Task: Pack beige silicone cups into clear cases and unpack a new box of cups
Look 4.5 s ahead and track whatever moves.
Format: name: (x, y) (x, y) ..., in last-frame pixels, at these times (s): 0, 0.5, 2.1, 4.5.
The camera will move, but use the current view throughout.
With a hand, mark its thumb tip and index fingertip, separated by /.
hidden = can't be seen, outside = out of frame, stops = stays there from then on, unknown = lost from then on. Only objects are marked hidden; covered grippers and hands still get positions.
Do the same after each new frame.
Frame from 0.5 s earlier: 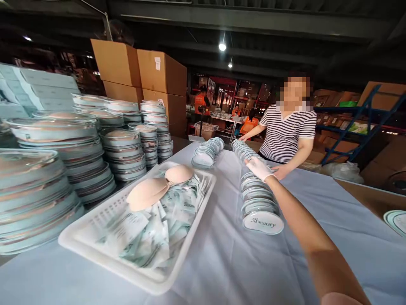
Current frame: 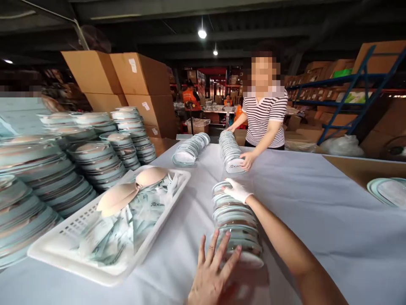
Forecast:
row of clear cases with mint rims: (235, 222) outside outside outside
left hand: (236, 272)/(238, 244) outside (246, 261)/(246, 250) outside/(266, 262)
right hand: (224, 187)/(225, 181) (240, 233)/(235, 224) (276, 277)/(271, 294) outside

